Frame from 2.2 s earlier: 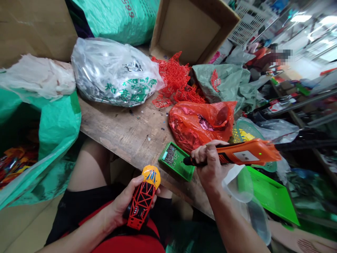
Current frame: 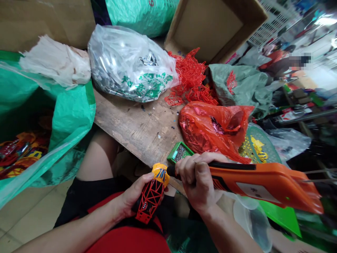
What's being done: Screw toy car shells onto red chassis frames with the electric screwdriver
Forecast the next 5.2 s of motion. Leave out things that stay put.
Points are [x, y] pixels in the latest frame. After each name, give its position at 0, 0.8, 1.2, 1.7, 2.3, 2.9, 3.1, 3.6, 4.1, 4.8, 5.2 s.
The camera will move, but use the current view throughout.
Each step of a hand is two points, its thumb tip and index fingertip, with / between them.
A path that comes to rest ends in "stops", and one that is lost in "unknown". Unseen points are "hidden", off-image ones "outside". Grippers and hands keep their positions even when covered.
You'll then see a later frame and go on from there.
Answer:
orange and black electric screwdriver: [240, 179] [226, 169] [215, 158] [211, 149] [265, 164] [249, 151] [247, 150] [242, 149] [242, 150] [242, 148] [244, 148]
right hand: [197, 160]/[198, 166] [189, 153]/[191, 162] [183, 148]/[187, 154] [181, 140]/[185, 147] [229, 146]/[229, 150] [226, 138]/[226, 143] [224, 136]/[223, 142] [219, 136]/[220, 141] [219, 138]/[221, 141] [219, 135]/[221, 141] [221, 135]/[222, 140]

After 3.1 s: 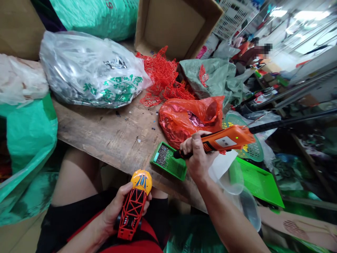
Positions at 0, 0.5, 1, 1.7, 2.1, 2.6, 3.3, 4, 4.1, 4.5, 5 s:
orange and black electric screwdriver: [216, 142] [212, 142] [212, 143] [212, 141] [213, 140] [231, 171] [197, 170] [189, 169] [186, 167] [169, 161] [165, 143]
left hand: [135, 181]/[150, 199] [135, 181]/[150, 199] [134, 181]/[150, 199] [135, 181]/[150, 199] [135, 181]/[149, 199] [135, 180]/[150, 199] [139, 182]/[149, 192] [138, 180]/[148, 193] [138, 180]/[147, 193] [138, 180]/[146, 194] [137, 177]/[147, 190]
right hand: [193, 132]/[196, 138] [189, 133]/[193, 137] [190, 134]/[193, 137] [189, 132]/[194, 136] [190, 132]/[195, 136] [181, 158]/[182, 171] [146, 168]/[149, 174] [137, 168]/[144, 175] [135, 167]/[144, 170] [120, 171]/[131, 168] [122, 156]/[136, 157]

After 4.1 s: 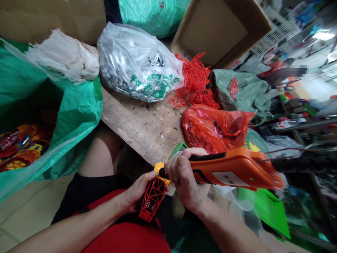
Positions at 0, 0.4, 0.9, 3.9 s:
orange and black electric screwdriver: [216, 169] [197, 160] [193, 143] [218, 64]
toy car with red frame and orange hood: [154, 192] [153, 193] [155, 191] [169, 179]
left hand: [157, 170]/[164, 184] [158, 171]/[163, 185] [157, 168]/[164, 182] [161, 164]/[165, 160]
right hand: [177, 157]/[181, 162] [162, 157]/[168, 157] [169, 144]/[174, 148] [186, 213]/[179, 180]

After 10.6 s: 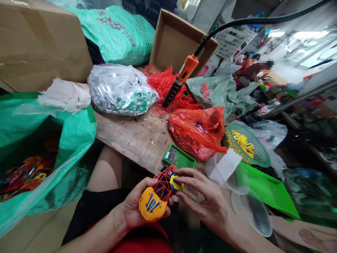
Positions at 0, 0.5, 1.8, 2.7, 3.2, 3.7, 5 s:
toy car with red frame and orange hood: [160, 193] [158, 199] [157, 206] [153, 183] [147, 178] [141, 176] [140, 178]
small yellow and blue car roof shell: [176, 183] [174, 191] [168, 197] [166, 182] [161, 179] [154, 177] [148, 180]
left hand: [159, 181]/[172, 188] [159, 183]/[172, 194] [160, 184]/[174, 201] [152, 177]/[166, 195] [132, 167]/[145, 165] [132, 167]/[143, 163] [132, 168]/[141, 165]
right hand: [179, 191]/[174, 180] [180, 201]/[172, 181] [177, 212]/[166, 203] [167, 193]/[165, 183] [160, 191]/[162, 181] [158, 186]/[157, 176] [153, 189]/[146, 184]

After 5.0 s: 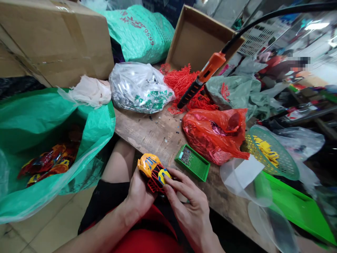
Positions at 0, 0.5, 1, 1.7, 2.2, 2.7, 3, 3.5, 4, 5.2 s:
orange and black electric screwdriver: [202, 79] [202, 79] [202, 79] [202, 79] [202, 79] [214, 79] [214, 75] [261, 116] [245, 131] [255, 131]
toy car with red frame and orange hood: [155, 174] [160, 182] [158, 181] [158, 173] [158, 169] [163, 168] [165, 168] [166, 171] stops
small yellow and blue car roof shell: [164, 176] [165, 184] [161, 184] [158, 179] [157, 174] [163, 174] [164, 174] [166, 175] stops
left hand: [146, 163]/[156, 161] [153, 162]/[166, 162] [149, 161]/[164, 161] [164, 181]/[163, 165] [165, 173]/[163, 171] [172, 174]/[168, 172] stops
right hand: [169, 185]/[163, 179] [166, 182]/[166, 162] [160, 186]/[155, 165] [159, 179]/[160, 154] [200, 140]/[201, 131] [188, 95]/[192, 89] [186, 83]/[190, 84] [226, 125]/[225, 125] [218, 131]/[216, 136] [226, 133]/[228, 139]

